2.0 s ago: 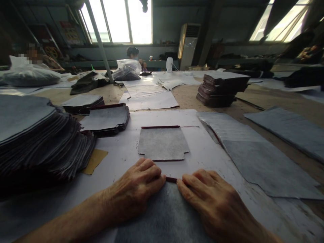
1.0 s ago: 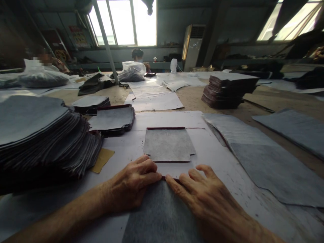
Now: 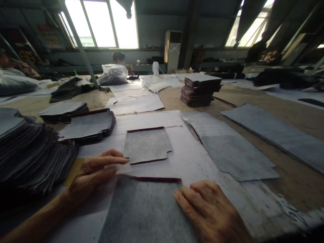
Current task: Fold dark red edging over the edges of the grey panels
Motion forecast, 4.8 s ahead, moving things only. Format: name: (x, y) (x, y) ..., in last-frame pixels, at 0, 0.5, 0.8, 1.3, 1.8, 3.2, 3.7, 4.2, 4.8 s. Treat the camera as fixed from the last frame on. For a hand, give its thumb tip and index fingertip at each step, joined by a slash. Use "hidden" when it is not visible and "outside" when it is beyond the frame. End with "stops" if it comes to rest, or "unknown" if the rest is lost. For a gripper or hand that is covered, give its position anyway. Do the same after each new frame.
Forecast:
grey notched panel with dark red edging: (148, 211) (159, 211) (160, 209) (147, 210) (145, 200) (131, 213) (128, 212) (131, 218) (130, 225)
left hand: (116, 170)/(128, 165) (168, 194)/(184, 189) (166, 199)/(186, 185) (121, 182)/(134, 169) (116, 179)/(131, 175) (120, 212)/(131, 208) (119, 211)/(130, 207) (119, 213)/(130, 210) (119, 214)/(132, 207)

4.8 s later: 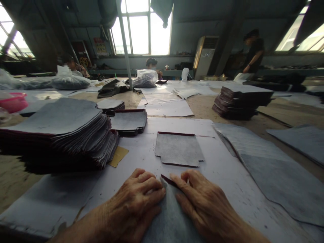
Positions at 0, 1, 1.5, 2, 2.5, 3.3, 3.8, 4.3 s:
grey notched panel with dark red edging: (170, 217) (183, 187) (180, 150) (175, 150) (183, 150) (185, 152) stops
grey notched panel with dark red backing: (289, 187) (289, 187) (289, 187) (289, 187) (289, 187) (289, 184) (284, 181) (280, 182)
left hand: (159, 204)/(168, 202) (162, 168)/(162, 174) (167, 130)/(165, 133) (164, 130)/(166, 129) (184, 149)/(184, 146) (266, 199)/(272, 188) (274, 199)/(269, 198) (270, 197)/(265, 197)

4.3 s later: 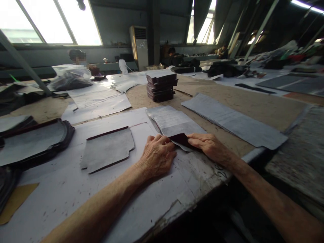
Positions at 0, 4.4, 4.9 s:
grey notched panel with dark red backing: (185, 136) (149, 185) (148, 187)
left hand: (174, 151)/(173, 153) (131, 182)/(131, 189) (132, 182)/(132, 191)

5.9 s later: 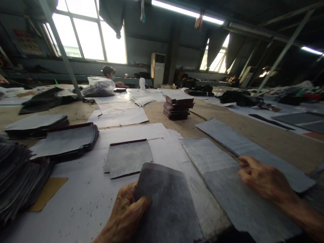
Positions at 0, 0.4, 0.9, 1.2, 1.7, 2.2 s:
grey notched panel with dark red backing: (167, 205) (147, 215) (126, 227) (131, 224) (135, 220) (134, 222)
fanned batch of grey panels: (230, 179) (217, 172) stops
left hand: (151, 197)/(150, 202) (135, 208)/(134, 208) (105, 207)/(113, 186) (127, 196)/(133, 183) (127, 193)/(136, 192) (124, 195)/(137, 191)
right hand: (244, 166)/(238, 160) (229, 177)/(219, 172) (156, 219)/(142, 212) (157, 206)/(146, 209) (154, 181)/(144, 183) (151, 190)/(144, 190)

